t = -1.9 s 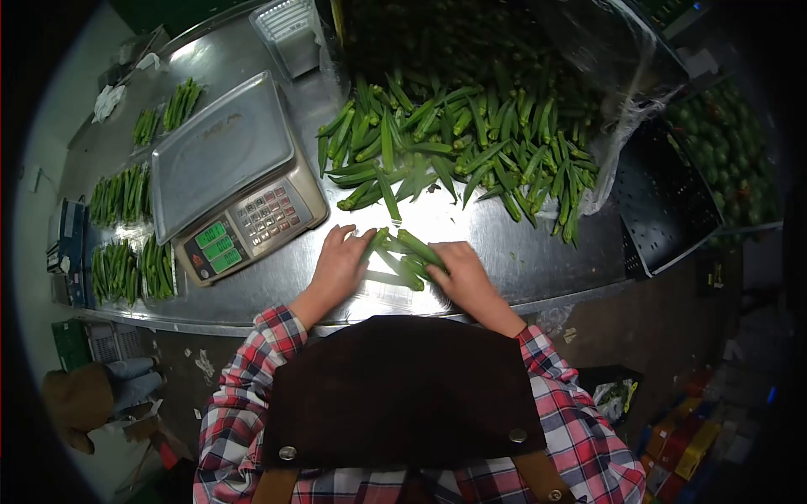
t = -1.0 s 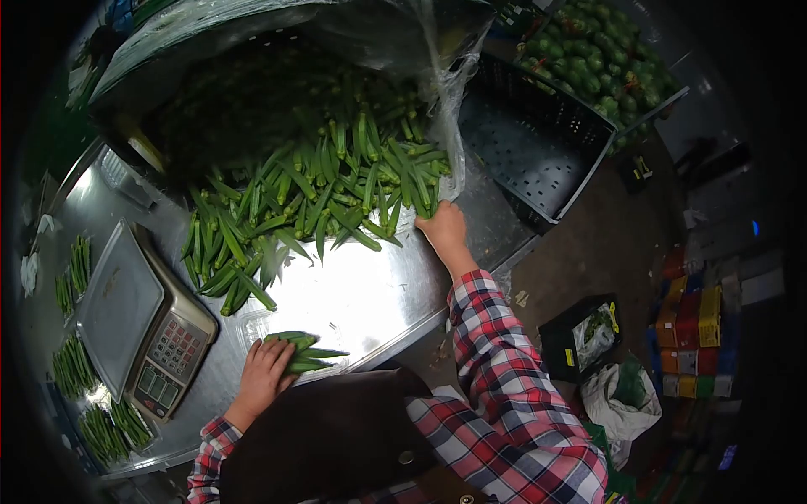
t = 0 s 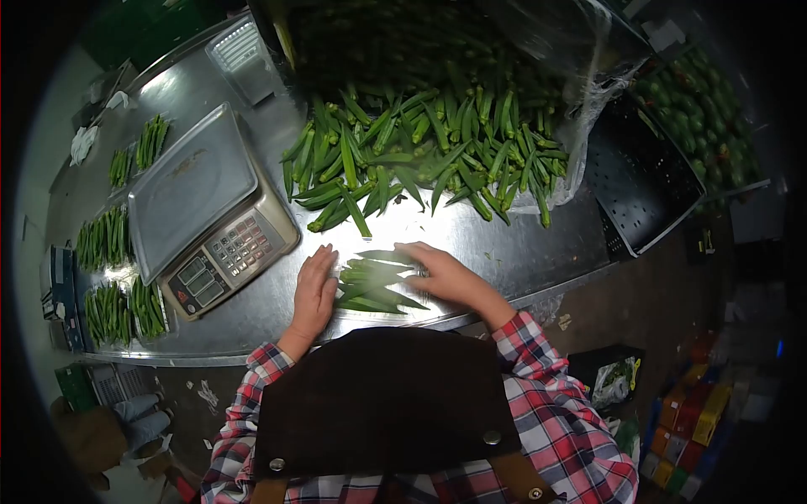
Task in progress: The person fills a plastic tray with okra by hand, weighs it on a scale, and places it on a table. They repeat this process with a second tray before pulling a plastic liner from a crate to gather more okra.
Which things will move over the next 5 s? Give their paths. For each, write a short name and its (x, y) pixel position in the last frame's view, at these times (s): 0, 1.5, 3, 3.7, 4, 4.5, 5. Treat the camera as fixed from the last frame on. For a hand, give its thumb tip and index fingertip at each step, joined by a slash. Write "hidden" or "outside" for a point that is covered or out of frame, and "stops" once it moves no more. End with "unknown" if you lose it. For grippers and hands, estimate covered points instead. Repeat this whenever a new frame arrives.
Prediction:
clear plastic tray: (382, 280) (382, 280) (366, 265) (211, 180) (206, 185) stops
handful of okra pods: hidden (511, 185) (378, 236) (208, 158) (202, 162) (202, 162) hidden
single okra pod: hidden hidden hidden hidden (207, 175) (353, 190) (662, 173)
left hand: (336, 282)/(334, 255) (326, 289)/(325, 271) (306, 289)/(298, 261) (222, 330)/(222, 317) (225, 323)/(227, 313) (250, 313)/(257, 307) (277, 301)/(284, 296)
right hand: (410, 280)/(399, 247) (506, 192)/(519, 186) (425, 262)/(426, 259) (235, 145)/(246, 140) (204, 175)/(216, 167) (365, 182)/(368, 191) (640, 205)/(636, 209)

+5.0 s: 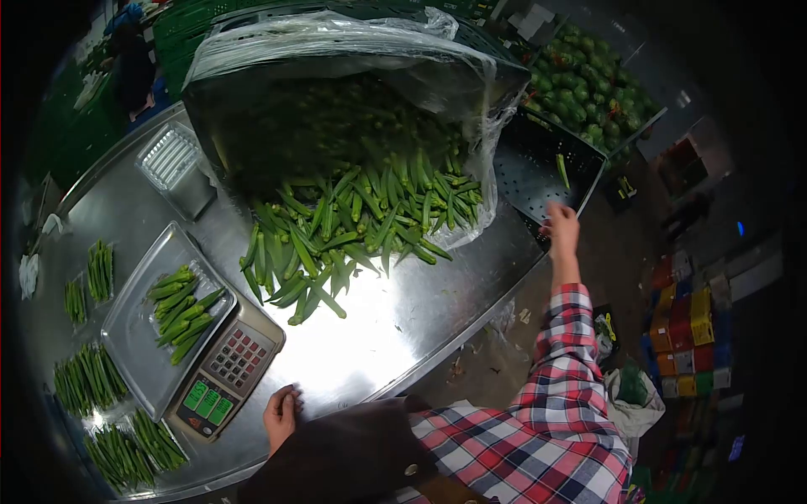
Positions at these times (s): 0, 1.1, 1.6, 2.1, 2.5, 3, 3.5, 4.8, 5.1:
clear plastic tray: (184, 312) (184, 312) (184, 312) (184, 312) (184, 312) (184, 312) (179, 310) (111, 462) (102, 466)
handful of okra pods: hidden (377, 208) (222, 266) (216, 277) (251, 284) hidden hidden hidden hidden
left hand: (289, 395)/(293, 389) (288, 396)/(292, 389) (288, 402)/(289, 393) (271, 419)/(272, 411) (275, 418)/(273, 409) (243, 428)/(238, 418) (158, 351)/(144, 327) (129, 492)/(125, 488) (126, 497)/(123, 495)
right hand: (552, 203)/(550, 206) (375, 219)/(384, 209) (246, 274)/(240, 259) (225, 281)/(214, 257) (254, 292)/(251, 274) (223, 289)/(224, 276) (231, 290)/(229, 275) (174, 178)/(171, 160) (173, 184)/(179, 179)

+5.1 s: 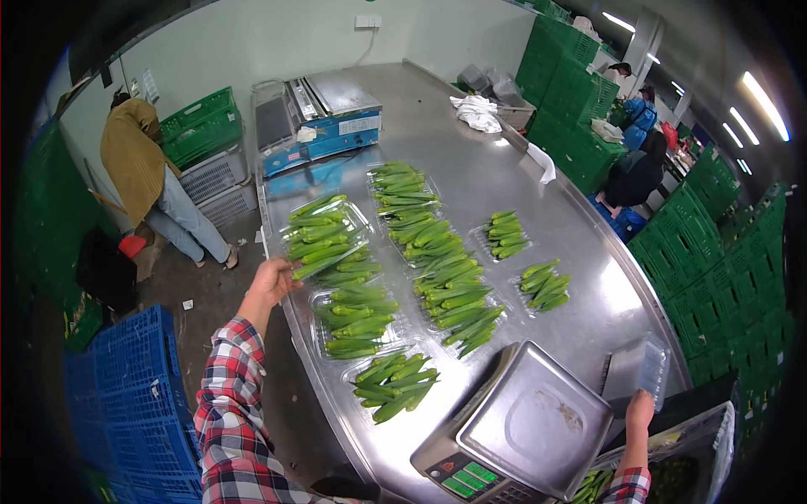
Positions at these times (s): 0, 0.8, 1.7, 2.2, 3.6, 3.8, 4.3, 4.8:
clear plastic tray: (325, 237) (297, 186) hidden hidden hidden hidden hidden hidden
left hand: (286, 264)/(289, 258) (277, 197)/(278, 202) (472, 421)/(502, 404) outside outside outside outside outside
right hand: (637, 394)/(638, 396) (644, 395)/(646, 396) outside outside outside outside outside outside

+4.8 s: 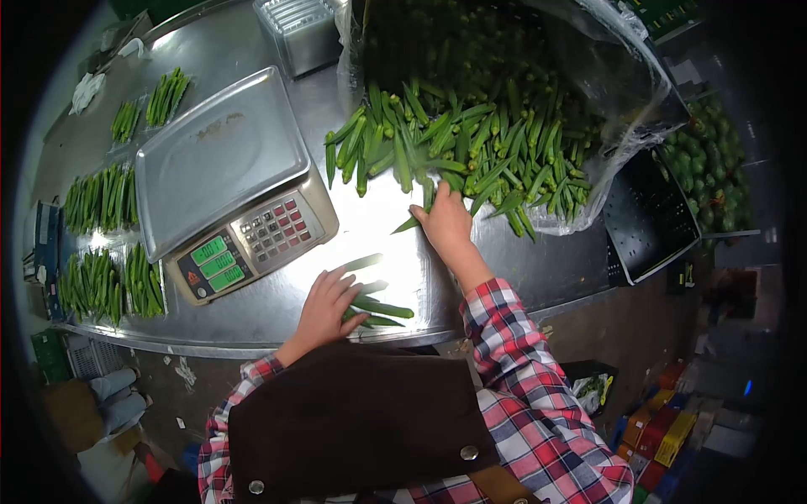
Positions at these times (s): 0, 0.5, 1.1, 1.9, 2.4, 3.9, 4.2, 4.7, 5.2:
handful of okra pods: (422, 208) (410, 211) (382, 305) hidden hidden hidden hidden hidden hidden
handful of okra pods: hidden hidden hidden (430, 131) (361, 264) (217, 134) stops
small okra pod: hidden hidden hidden hidden hidden (459, 240) (454, 253) (234, 148) hidden
left hand: (362, 316)/(358, 287) (344, 319)/(342, 300) (372, 330)/(364, 287) (377, 325)/(378, 299) (321, 306)/(311, 279) (206, 267)/(200, 252) (302, 337)/(306, 327) (310, 339)/(312, 332) (179, 291)/(176, 281)
right hand: (421, 209)/(445, 189) (425, 226)/(416, 188) (389, 185)/(369, 146) (413, 144)/(416, 117) (383, 273)/(394, 249) (454, 240)/(470, 233) (454, 272)/(463, 260) (260, 153)/(249, 132) (289, 135)/(296, 113)

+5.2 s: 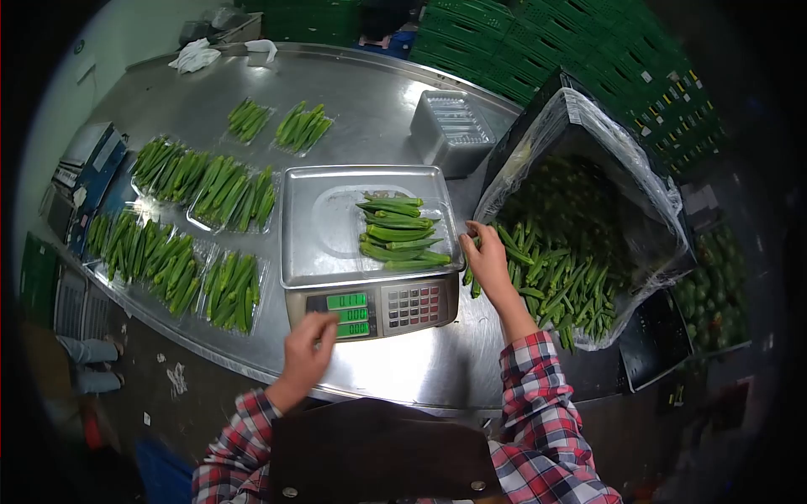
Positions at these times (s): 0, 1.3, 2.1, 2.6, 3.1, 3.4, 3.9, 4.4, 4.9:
clear plastic tray: (403, 232) (181, 222) (98, 243) (99, 241) (97, 239) (98, 241) hidden hidden hidden
clear plastic tray: hidden hidden hidden hidden hidden hidden (457, 118) (459, 120) (475, 364)
left hand: (333, 328)/(334, 319) (158, 271)/(166, 250) (95, 273)/(95, 273) (86, 250)/(81, 247) (90, 261)/(88, 255) (81, 259)/(79, 258) (127, 299)/(120, 294) (197, 314)/(191, 292) (387, 357)/(398, 334)
right hand: (463, 239)/(470, 224) (305, 203)/(307, 189) (425, 133)/(423, 130) (441, 142)/(438, 143) (444, 151)/(443, 154) (451, 150)/(456, 143) (447, 149)/(453, 140) (461, 135)/(462, 131) (505, 394)/(508, 388)

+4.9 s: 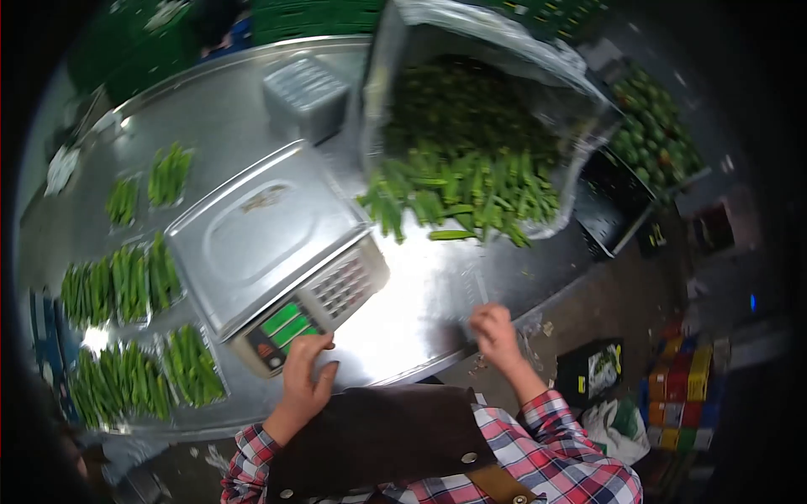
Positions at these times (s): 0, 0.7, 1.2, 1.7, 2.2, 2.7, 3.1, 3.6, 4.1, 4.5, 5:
pair of okra pods: hidden hidden (399, 218) (452, 236) (475, 242) (512, 260) (455, 281) (446, 290) stops
handful of okra pods: hidden hidden hidden (385, 219) (393, 213) (466, 262) (451, 296) (448, 309) stops
single okra pod: hidden hidden hidden hidden hidden hidden hidden hidden hidden (422, 164) (590, 194)
left hand: (333, 360)/(328, 336) (423, 355)/(426, 343) (415, 241)/(400, 211) (385, 211)/(360, 188) (390, 208)/(366, 186) (446, 287)/(453, 254) (425, 328)/(428, 299) (445, 331)/(440, 303) (434, 333)/(440, 315) (438, 333)/(439, 314) (418, 250)/(401, 228)
right hand: (477, 327)/(476, 321) (429, 226)/(431, 223) (413, 228)/(409, 204) (470, 242)/(468, 228) (484, 252)/(482, 239) (518, 270)/(514, 256) (471, 289)/(462, 270) (415, 199)/(419, 202) (391, 159)/(390, 159) (422, 173)/(421, 165) (601, 197)/(593, 196)

